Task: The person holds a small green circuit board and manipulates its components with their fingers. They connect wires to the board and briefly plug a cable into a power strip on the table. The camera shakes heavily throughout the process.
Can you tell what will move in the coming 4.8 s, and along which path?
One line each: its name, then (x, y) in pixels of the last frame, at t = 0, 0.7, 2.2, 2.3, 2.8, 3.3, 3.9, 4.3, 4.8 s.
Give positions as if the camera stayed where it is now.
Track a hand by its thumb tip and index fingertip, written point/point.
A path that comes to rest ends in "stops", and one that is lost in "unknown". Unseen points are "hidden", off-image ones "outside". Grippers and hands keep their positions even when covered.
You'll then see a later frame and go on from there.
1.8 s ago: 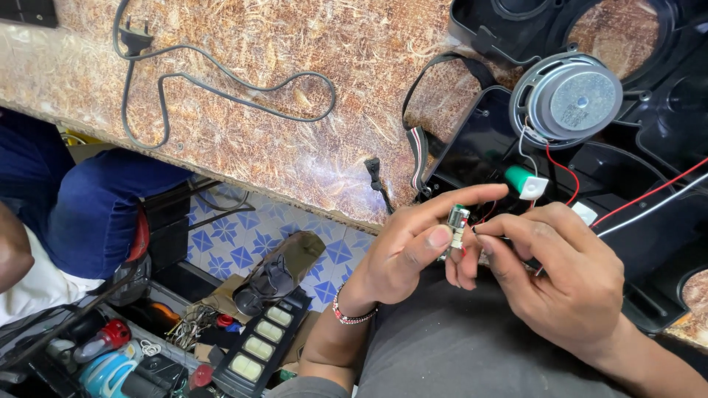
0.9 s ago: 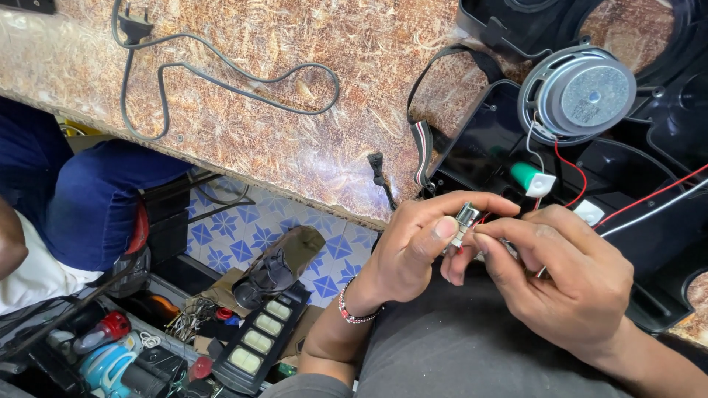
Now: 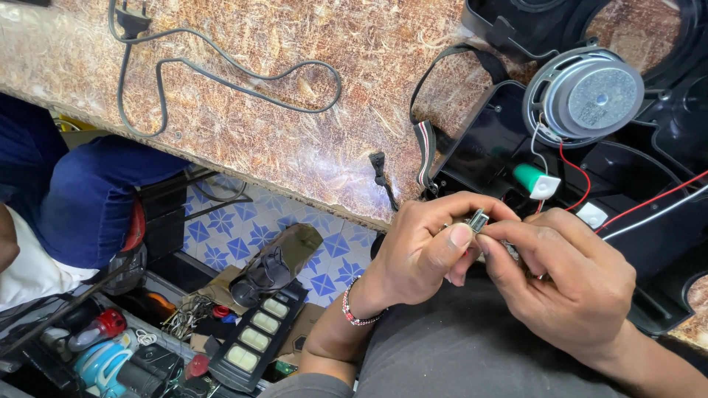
left hand: (472, 227)/(512, 227) (477, 223)/(513, 218) (480, 222)/(512, 220) (480, 222)/(512, 221) (477, 220)/(512, 225) (480, 223)/(514, 222) (480, 225)/(515, 225) (475, 221)/(511, 227) (459, 210)/(507, 234)

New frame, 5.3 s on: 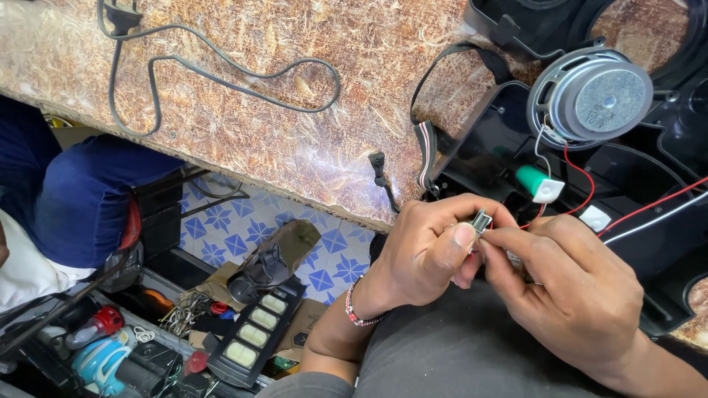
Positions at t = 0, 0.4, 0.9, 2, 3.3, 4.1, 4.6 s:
small green circuit board: (478, 226) (481, 225) (486, 228) (470, 238) stops
left hand: (476, 226)/(513, 234) (481, 228)/(513, 231) (485, 234)/(515, 231) (466, 237)/(506, 242) (469, 235)/(504, 240) (464, 232)/(507, 235) (462, 233)/(508, 230)
right hand: (493, 236)/(494, 235) (495, 234)/(496, 238) (503, 235)/(500, 251) (511, 250)/(514, 243) (504, 243)/(503, 236) (507, 224)/(511, 231) (504, 222)/(505, 225)

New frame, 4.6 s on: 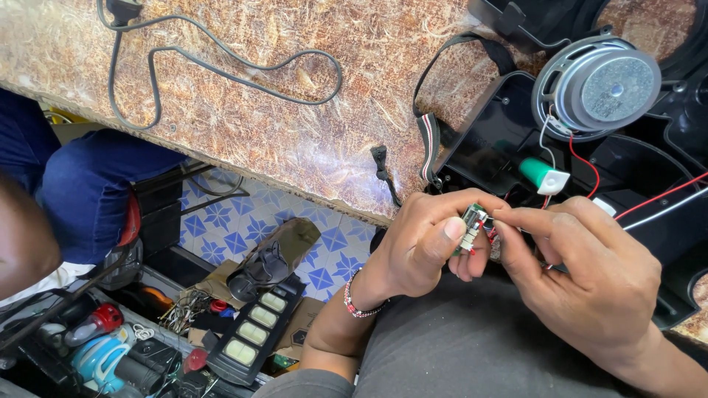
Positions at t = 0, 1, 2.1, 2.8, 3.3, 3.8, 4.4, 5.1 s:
small green circuit board: (471, 227) (476, 225) (469, 227) (456, 235) (473, 254) (475, 256) (476, 256) (492, 251)
left hand: (465, 222)/(511, 221) (471, 220)/(510, 229) (465, 217)/(510, 227) (446, 225)/(515, 216) (461, 281)/(493, 234) (463, 282)/(482, 243) (463, 281)/(483, 243) (491, 289)/(521, 217)
right hand: (507, 213)/(508, 216) (509, 218)/(503, 221) (507, 218)/(501, 221) (514, 235)/(518, 224) (521, 236)/(524, 225) (521, 235)/(519, 223) (537, 238)/(533, 221) (547, 259)/(536, 228)

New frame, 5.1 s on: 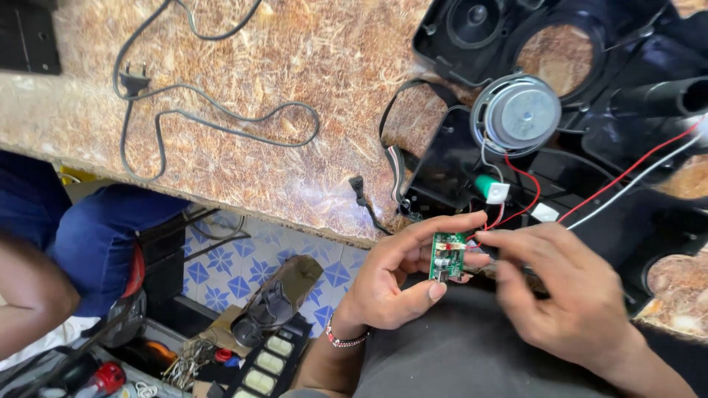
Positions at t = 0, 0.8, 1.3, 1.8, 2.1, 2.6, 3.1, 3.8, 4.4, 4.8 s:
small green circuit board: (448, 255) (472, 247) (471, 246) (471, 238) (468, 234) (475, 228) (477, 232) (458, 231) stops
left hand: (447, 288)/(471, 225) (484, 283)/(484, 210) (475, 273)/(488, 218) (466, 260)/(487, 210) (473, 265)/(485, 211) (480, 257)/(491, 211) (481, 259)/(492, 206) (464, 251)/(480, 191) (468, 244)/(479, 200) (461, 247)/(477, 199)
right hand: (501, 261)/(489, 235) (490, 245)/(488, 237) (493, 254)/(496, 254) (492, 249)/(495, 253) (492, 247)/(493, 244) (497, 238)/(495, 231) (504, 232)/(498, 232) (481, 240)/(483, 227) (486, 243)/(483, 233) (483, 240)/(482, 237)

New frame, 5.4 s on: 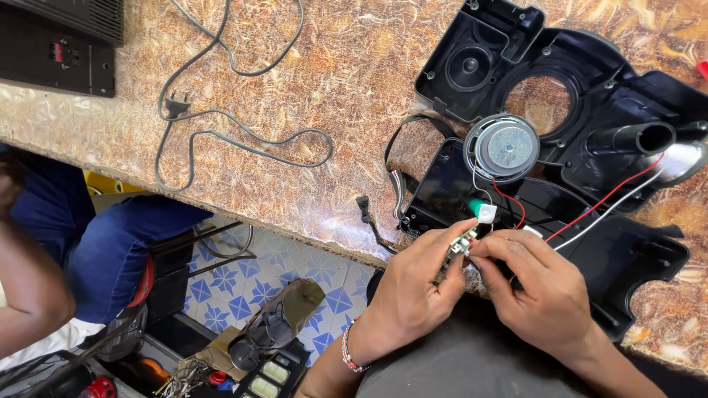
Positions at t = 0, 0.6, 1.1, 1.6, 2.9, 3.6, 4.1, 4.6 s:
right hand: (479, 254)/(476, 249) (480, 255)/(476, 249) (479, 253)/(475, 250) (470, 255)/(471, 241) (480, 265)/(473, 247) outside outside outside

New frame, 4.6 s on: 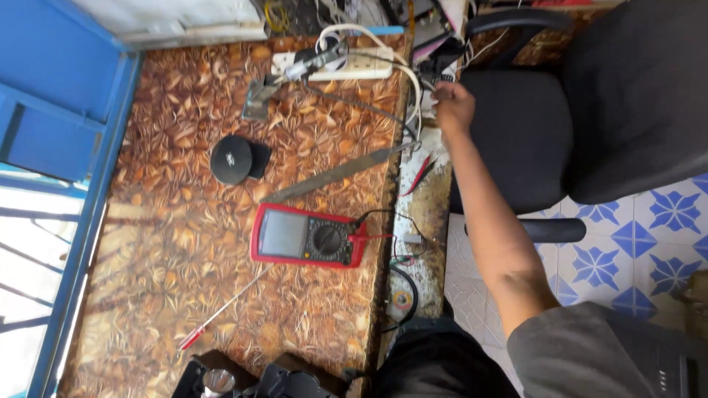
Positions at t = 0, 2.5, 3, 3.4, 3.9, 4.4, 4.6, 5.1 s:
right hand: (443, 96)/(435, 90) (435, 98)/(434, 89) (441, 103)/(443, 95) (430, 220)/(430, 227) outside outside outside outside

